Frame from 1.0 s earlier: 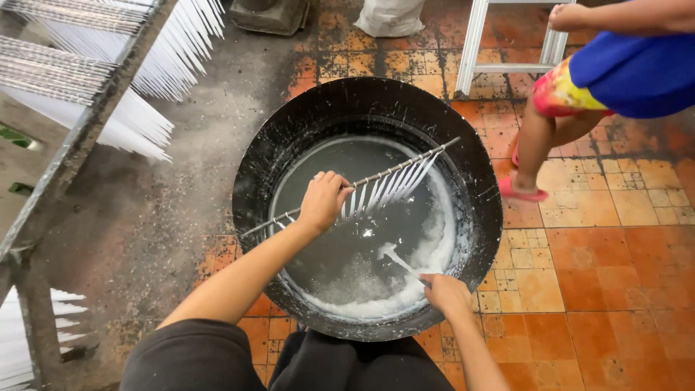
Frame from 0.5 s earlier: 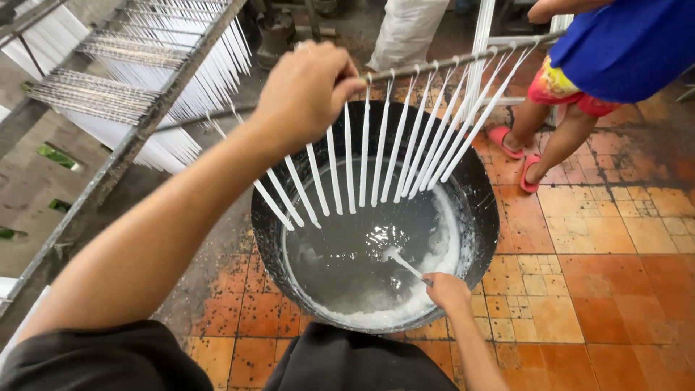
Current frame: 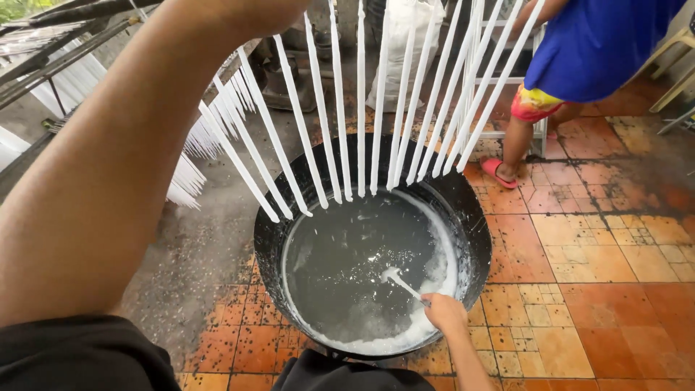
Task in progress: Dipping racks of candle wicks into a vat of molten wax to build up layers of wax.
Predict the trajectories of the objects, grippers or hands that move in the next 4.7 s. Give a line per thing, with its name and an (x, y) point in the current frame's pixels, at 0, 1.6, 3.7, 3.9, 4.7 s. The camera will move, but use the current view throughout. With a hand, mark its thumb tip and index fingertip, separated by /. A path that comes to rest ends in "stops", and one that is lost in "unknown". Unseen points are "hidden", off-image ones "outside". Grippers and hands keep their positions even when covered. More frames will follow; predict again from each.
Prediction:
rod of hanging white candles: (358, 92) hidden (8, 281) (4, 289) (4, 295)
wax-coated white ladle: (405, 286) (284, 247) hidden hidden (219, 210)
right hand: (429, 308)/(422, 298) (273, 316)/(269, 311) unknown

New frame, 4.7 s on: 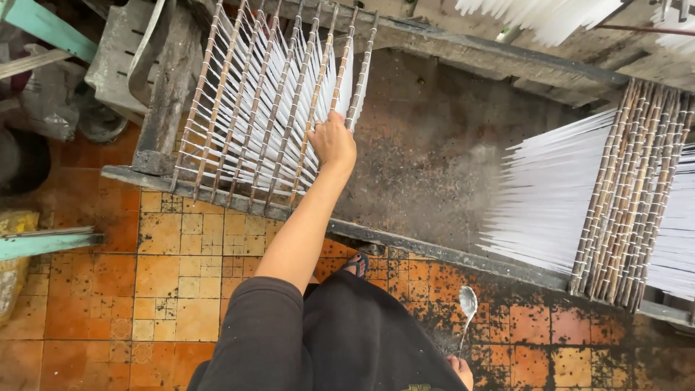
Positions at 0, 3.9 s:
rod of hanging white candles: (352, 112) (366, 126)
wax-coated white ladle: (468, 315) (437, 344)
left hand: (350, 130)/(341, 121) (223, 205)/(219, 203)
right hand: (453, 357)/(446, 362) (395, 358)/(387, 355)

